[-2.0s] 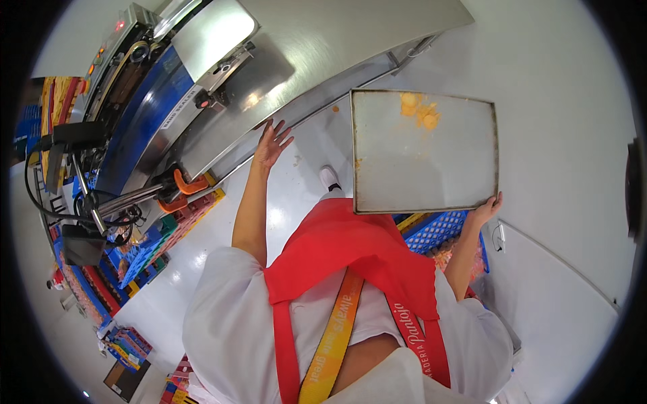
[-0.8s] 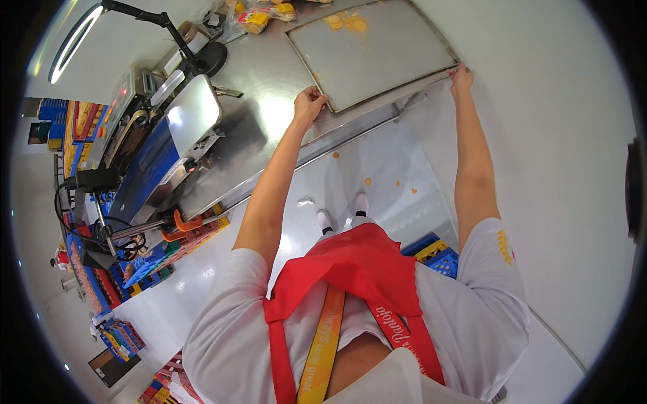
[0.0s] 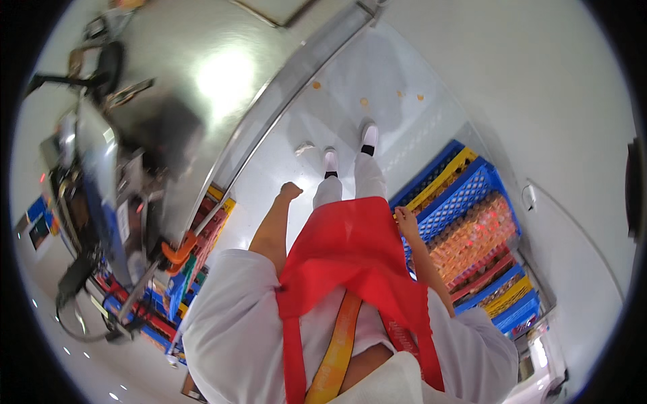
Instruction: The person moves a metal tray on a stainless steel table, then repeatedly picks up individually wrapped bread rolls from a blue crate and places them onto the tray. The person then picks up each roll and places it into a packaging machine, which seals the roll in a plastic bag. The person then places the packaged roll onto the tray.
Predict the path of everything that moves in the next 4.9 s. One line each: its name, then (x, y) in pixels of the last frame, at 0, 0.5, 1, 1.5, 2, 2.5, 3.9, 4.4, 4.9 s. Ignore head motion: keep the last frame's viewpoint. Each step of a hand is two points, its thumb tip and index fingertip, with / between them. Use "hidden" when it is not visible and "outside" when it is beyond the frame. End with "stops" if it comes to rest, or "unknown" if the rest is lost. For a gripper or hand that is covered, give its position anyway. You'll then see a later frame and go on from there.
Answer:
scrap of clear plastic wrapper: (303, 148) (303, 148) (307, 160) (315, 138) (362, 268) (382, 323) hidden hidden hidden
left hand: (301, 193)/(296, 193) (315, 164)/(310, 159) (309, 165)/(307, 161) (320, 139)/(325, 130) (367, 272)/(376, 270) (385, 325)/(389, 324) (359, 359)/(358, 358) (357, 354)/(354, 349) (321, 335)/(317, 331)
right hand: (397, 210)/(395, 209) (385, 221)/(388, 214) (386, 219)/(390, 211) (358, 263)/(363, 261) (313, 317)/(313, 315) (302, 338)/(300, 335) (392, 346)/(394, 344) (383, 355)/(384, 350) (401, 323)/(406, 315)

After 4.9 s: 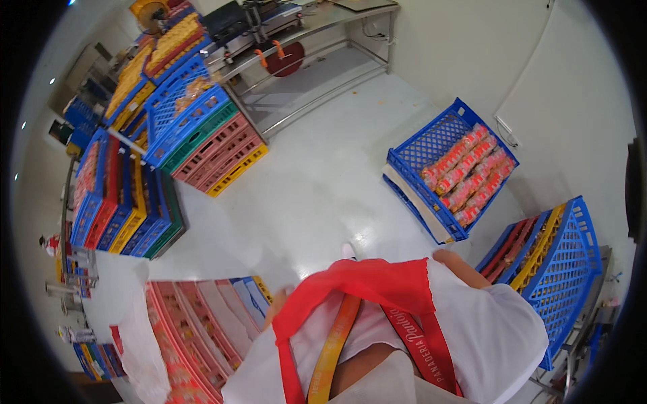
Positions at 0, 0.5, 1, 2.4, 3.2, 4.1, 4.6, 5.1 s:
metal baking tray: (362, 4) (362, 4) (362, 4) (360, 21) (342, 5) (273, 181) (326, 316) outside
left hand: (294, 285)/(289, 280) (356, 100)/(357, 94) (306, 84)/(307, 90) (342, 17)/(342, 20) (324, 14)/(325, 19) (368, 193)/(362, 201) (452, 229)/(449, 229) (448, 333)/(445, 331)
right hand: (425, 266)/(430, 259) (393, 176)/(400, 175) (381, 37)/(384, 35) (385, 5)/(387, 7) outside (249, 109)/(251, 119) (288, 275)/(295, 276) (330, 396)/(331, 395)

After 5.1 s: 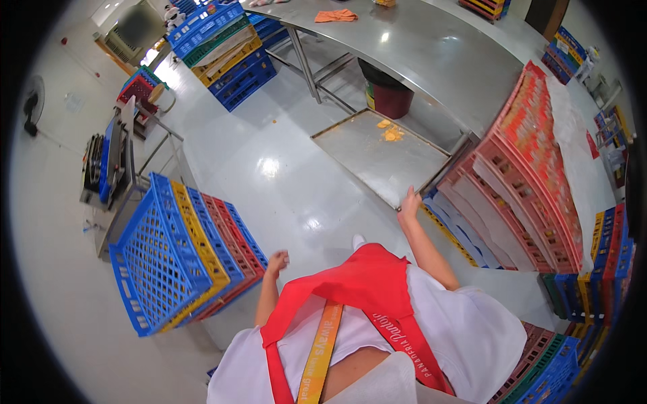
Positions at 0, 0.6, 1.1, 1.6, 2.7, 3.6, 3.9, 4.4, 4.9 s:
metal baking tray: (382, 156) (369, 83) (367, 84) (361, 120) outside outside outside outside hidden
left hand: (284, 252)/(288, 252) (251, 148)/(253, 151) (270, 137)/(270, 140) (291, 111)/(292, 115) outside outside stops
right hand: (411, 186)/(408, 183) (387, 87)/(386, 90) (380, 86)/(381, 88) (357, 148)/(357, 149) outside outside outside outside outside

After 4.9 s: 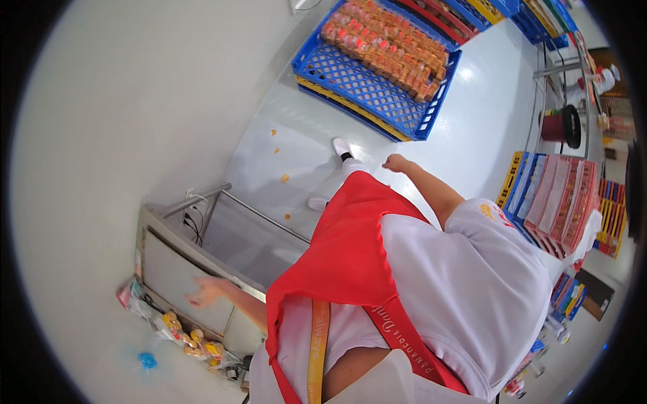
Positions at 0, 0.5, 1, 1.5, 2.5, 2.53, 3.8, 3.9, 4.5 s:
row of wrapped biscuit packs: (406, 76) (406, 76) (404, 88) (396, 97) (168, 205) (164, 223) (166, 305) (163, 309) (170, 318)
single wrapped biscuit pack: hidden hidden hidden hidden hidden hidden (139, 261) (138, 261) (155, 330)
left hand: (191, 280)/(183, 296) (399, 58)/(385, 55) (398, 82)/(391, 82) (390, 93)/(383, 96) (165, 221)/(175, 232) (164, 239)/(174, 248) (176, 309)/(181, 312) (174, 310)/(177, 316) (194, 319)/(192, 325)
right hand: (380, 167)/(387, 167) (416, 93)/(428, 94) (423, 99)/(424, 99) (422, 101)/(421, 104) (152, 145)/(148, 147) (146, 165)/(144, 167) (144, 245)/(143, 241) (143, 244)/(141, 240) (149, 312)/(143, 318)

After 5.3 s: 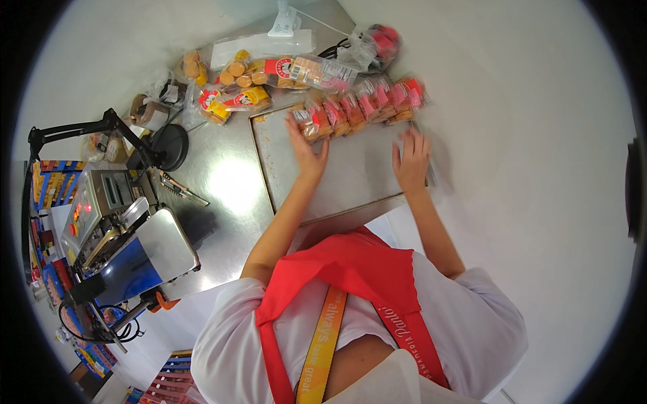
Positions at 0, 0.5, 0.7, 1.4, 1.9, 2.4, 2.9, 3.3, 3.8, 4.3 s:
row of wrapped biscuit packs: (356, 108) (350, 108) (352, 107) (358, 111) hidden hidden hidden hidden (372, 119) (372, 119)
row of wrapped biscuit packs: (391, 341) (391, 341) (391, 341) (391, 341) (391, 341) (391, 341) (386, 332) (385, 339) (411, 313) (377, 161)
left hand: (332, 137)/(285, 119) (328, 146)/(284, 115) (324, 141)/(282, 111) (313, 133)/(294, 97) (356, 136)/(339, 103) (412, 340)/(420, 334) (386, 337)/(388, 332) (386, 345)/(385, 340) (413, 328)/(405, 324) (381, 176)/(372, 176)
right hand: (396, 146)/(402, 135) (409, 147)/(415, 141) (349, 135)/(356, 133) (381, 267)/(384, 267) (324, 350)/(330, 354) (362, 344)/(349, 339) (369, 340)/(364, 336) (366, 345)/(366, 342) (419, 326)/(418, 323) (423, 172)/(416, 176)

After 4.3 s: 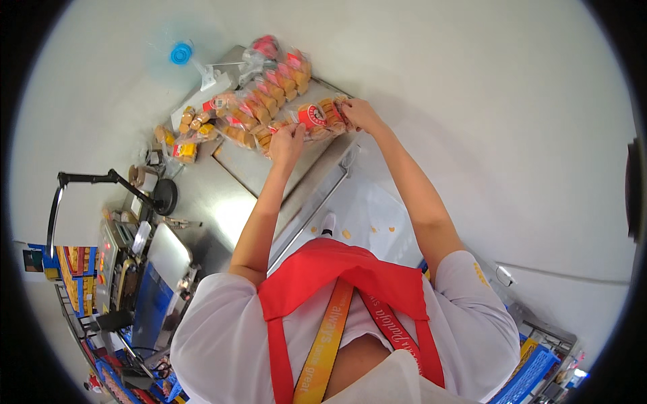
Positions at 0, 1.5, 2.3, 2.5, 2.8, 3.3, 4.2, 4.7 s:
row of wrapped biscuit packs: (301, 121) (292, 102) hidden hidden hidden hidden (287, 99) (287, 99)
row of wrapped biscuit packs: (436, 348) (436, 348) (436, 348) (436, 348) (430, 341) (426, 331) (345, 170) (312, 115)
left hand: (303, 126)/(302, 133) (298, 126)/(264, 110) (464, 331)/(472, 324) (445, 350)/(449, 337) (436, 340)/(437, 335) (434, 333)/(431, 329) (338, 174)/(334, 180) (308, 117)/(308, 122)
right hand: (343, 108)/(345, 117) (341, 180)/(355, 158) (423, 356)/(414, 363) (425, 352)/(416, 358) (424, 353)/(419, 353) (415, 348)/(411, 347) (396, 152)/(394, 155) (336, 85)/(345, 77)

